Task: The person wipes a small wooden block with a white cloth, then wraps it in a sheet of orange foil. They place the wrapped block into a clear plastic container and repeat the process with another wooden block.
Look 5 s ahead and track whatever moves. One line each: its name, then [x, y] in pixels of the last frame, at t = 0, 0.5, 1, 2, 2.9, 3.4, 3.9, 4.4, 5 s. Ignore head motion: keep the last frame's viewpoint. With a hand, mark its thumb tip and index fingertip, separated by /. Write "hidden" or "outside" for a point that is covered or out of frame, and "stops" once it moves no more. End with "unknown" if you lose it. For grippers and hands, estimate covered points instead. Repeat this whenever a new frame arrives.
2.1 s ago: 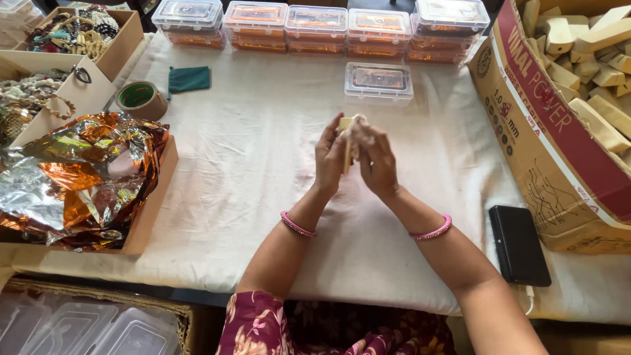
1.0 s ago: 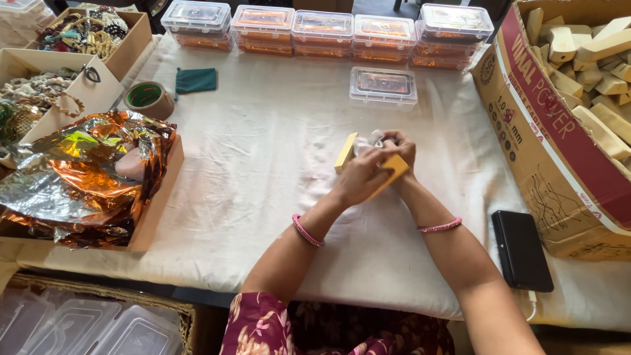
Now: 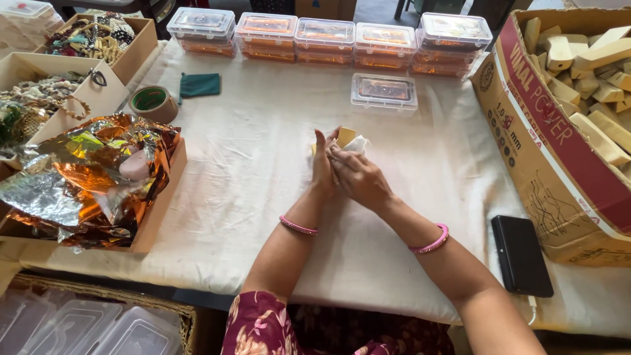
white cloth: [355, 147] [355, 149] [352, 144] [356, 140] [350, 149] [350, 150] [348, 155] [345, 152] [343, 167]
small wooden block: [344, 140] [346, 142] [342, 167] [345, 167] [349, 146] [349, 145] [345, 145] [348, 143] [337, 138]
left hand: [314, 133]/[342, 125] [316, 133]/[346, 131] [327, 133]/[353, 145] [330, 133]/[358, 139] [322, 133]/[350, 133] [323, 133]/[350, 133] [311, 136]/[343, 131] [310, 134]/[345, 132] [329, 135]/[335, 127]
right hand: [337, 170]/[330, 154] [342, 167]/[337, 151] [353, 157]/[346, 142] [358, 153]/[353, 139] [345, 166]/[338, 153] [345, 168]/[337, 152] [340, 174]/[333, 162] [340, 171]/[334, 155] [342, 163]/[346, 154]

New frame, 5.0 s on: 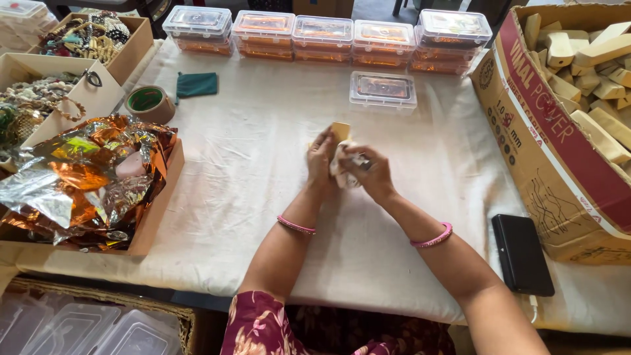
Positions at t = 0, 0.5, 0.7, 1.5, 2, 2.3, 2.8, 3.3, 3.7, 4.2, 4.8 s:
white cloth: [344, 166] [348, 166] [360, 151] [344, 151] [364, 139] [362, 154] [359, 157] [363, 158] [360, 156] [362, 157] [372, 150]
small wooden block: [338, 136] [347, 139] [346, 165] [343, 147] [347, 152] [349, 156] [352, 161] [354, 163] [353, 163] [355, 164] [360, 159]
left hand: [329, 134]/[335, 126] [338, 137]/[344, 128] [347, 142]/[352, 131] [312, 131]/[343, 124] [358, 149]/[358, 135] [358, 165]/[352, 128] [353, 167]/[352, 125] [359, 169]/[354, 122] [356, 169]/[355, 125] [358, 170]/[355, 124] [361, 172]/[362, 132]
right hand: [343, 161]/[347, 152] [352, 151]/[353, 149] [366, 141]/[361, 141] [341, 165]/[339, 152] [364, 151]/[363, 145] [357, 165]/[349, 157] [357, 167]/[351, 166] [366, 155]/[360, 150] [360, 159]/[354, 155] [365, 153]/[360, 149] [379, 150]/[373, 144]

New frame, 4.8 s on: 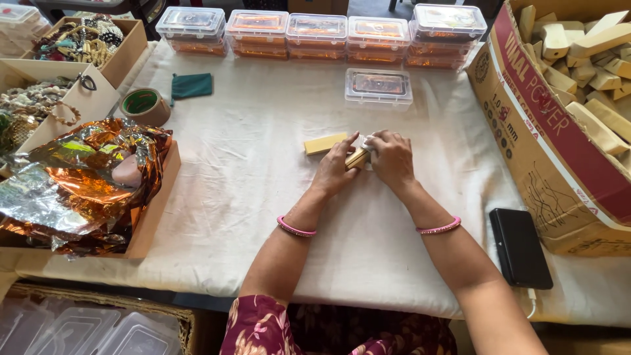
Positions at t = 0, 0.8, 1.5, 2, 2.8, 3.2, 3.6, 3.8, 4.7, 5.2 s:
white cloth: [368, 148] [359, 149] [357, 147] [349, 148] [346, 145] [346, 146] [342, 148] [364, 145] [353, 142] [361, 138]
small wooden block: [324, 144] [324, 144] [324, 144] [328, 139] [358, 138] [353, 137] [356, 138] [348, 147] stops
small wooden block: [356, 158] [351, 161] [344, 162] [338, 162] hidden hidden hidden [351, 158] hidden hidden
left hand: [357, 170]/[357, 130] [356, 169]/[346, 120] [349, 159]/[348, 122] [325, 145]/[316, 131] [346, 155]/[341, 139] [348, 157]/[337, 146] [344, 155]/[337, 146] [352, 160]/[338, 146] [348, 160]/[340, 145] [353, 159]/[342, 137]
right hand: [374, 148]/[369, 142] [364, 150]/[359, 148] [355, 155]/[352, 145] [349, 154]/[344, 145] [348, 159]/[341, 145] [351, 157]/[346, 146] [345, 162]/[339, 154] [362, 149]/[362, 133] [356, 154]/[350, 142] [358, 154]/[359, 135]

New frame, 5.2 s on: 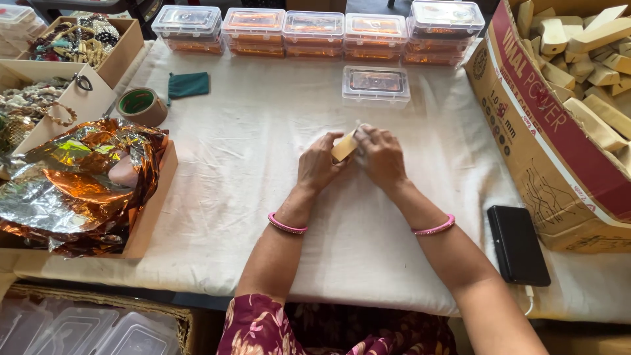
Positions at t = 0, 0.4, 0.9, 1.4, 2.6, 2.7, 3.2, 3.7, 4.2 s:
white cloth: [359, 135] [358, 136] [357, 138] [356, 140] [352, 156] [346, 163] [344, 167] [350, 149] [363, 144]
small wooden block: [345, 146] [343, 147] [342, 146] [342, 147] [349, 140] [357, 135] [355, 135] [359, 133] [349, 133]
left hand: [351, 156]/[340, 133] [348, 161]/[331, 114] [350, 159]/[334, 116] [347, 160]/[337, 117] [343, 159]/[343, 133] [345, 162]/[342, 130] [335, 155]/[337, 122] [345, 154]/[342, 133] [339, 150]/[338, 142]
right hand: [356, 150]/[357, 132] [354, 152]/[351, 136] [360, 146]/[352, 126] [356, 150]/[351, 127] [351, 161]/[343, 143] [348, 166]/[335, 151] [346, 168]/[333, 157] [354, 155]/[346, 140] [369, 145]/[360, 130]

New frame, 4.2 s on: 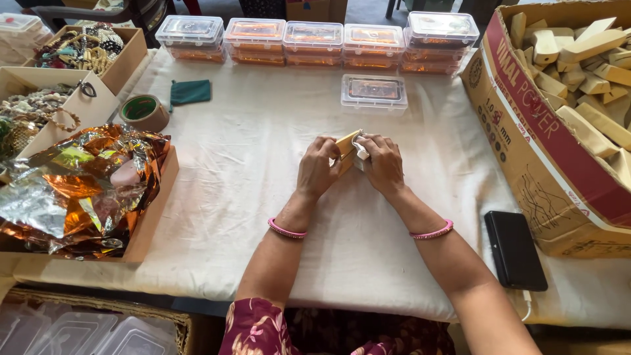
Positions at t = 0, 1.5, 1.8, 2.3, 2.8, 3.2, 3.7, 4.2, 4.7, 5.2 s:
white cloth: [361, 152] [345, 153] [361, 151] [356, 156] [357, 151] [362, 154] [362, 148] [367, 150] [345, 151] [361, 153]
small wooden block: [347, 141] [349, 138] [344, 149] [342, 154] [342, 155] [345, 150] [345, 152] [348, 147] [350, 133] [346, 154]
left hand: [338, 158]/[337, 150] [340, 157]/[334, 142] [353, 169]/[342, 142] [345, 171]/[329, 123] [347, 172]/[335, 129] [350, 170]/[337, 136] [348, 170]/[340, 132] [348, 165]/[338, 129] [330, 142]/[341, 139] [338, 147]/[347, 150]
right hand: [367, 153]/[358, 139] [342, 174]/[338, 150] [362, 153]/[359, 139] [359, 153]/[357, 144] [356, 161]/[352, 148] [359, 161]/[363, 142] [366, 153]/[357, 143] [375, 149]/[369, 136] [346, 164]/[343, 139] [361, 158]/[358, 144]

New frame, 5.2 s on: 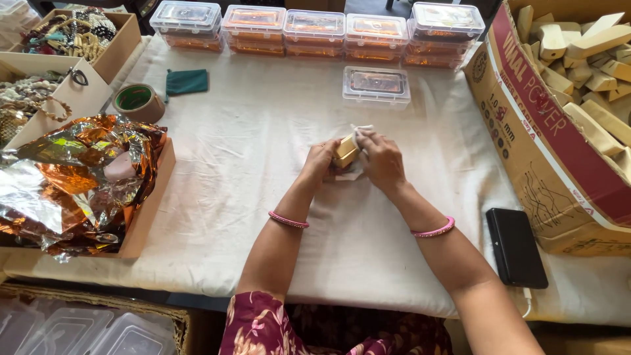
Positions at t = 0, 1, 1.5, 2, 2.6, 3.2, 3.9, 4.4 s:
white cloth: [361, 146] [362, 141] [360, 141] [358, 140] [345, 148] [353, 144] [346, 146] [367, 149]
small wooden block: [345, 147] [346, 147] [344, 148] [343, 149] [353, 143] [342, 150] [360, 138] [361, 139]
left hand: [337, 139]/[346, 143] [335, 140]/[346, 145] [334, 141]/[344, 143] [335, 141]/[346, 146] [333, 142]/[345, 145] [335, 142]/[345, 142] [347, 166]/[337, 122] [344, 164]/[339, 122]
right hand: [361, 151]/[358, 136] [365, 150]/[363, 144] [362, 150]/[358, 143] [359, 152]/[356, 145] [348, 164]/[344, 155] [355, 154]/[353, 146] [349, 160]/[340, 153] [346, 161]/[338, 153]

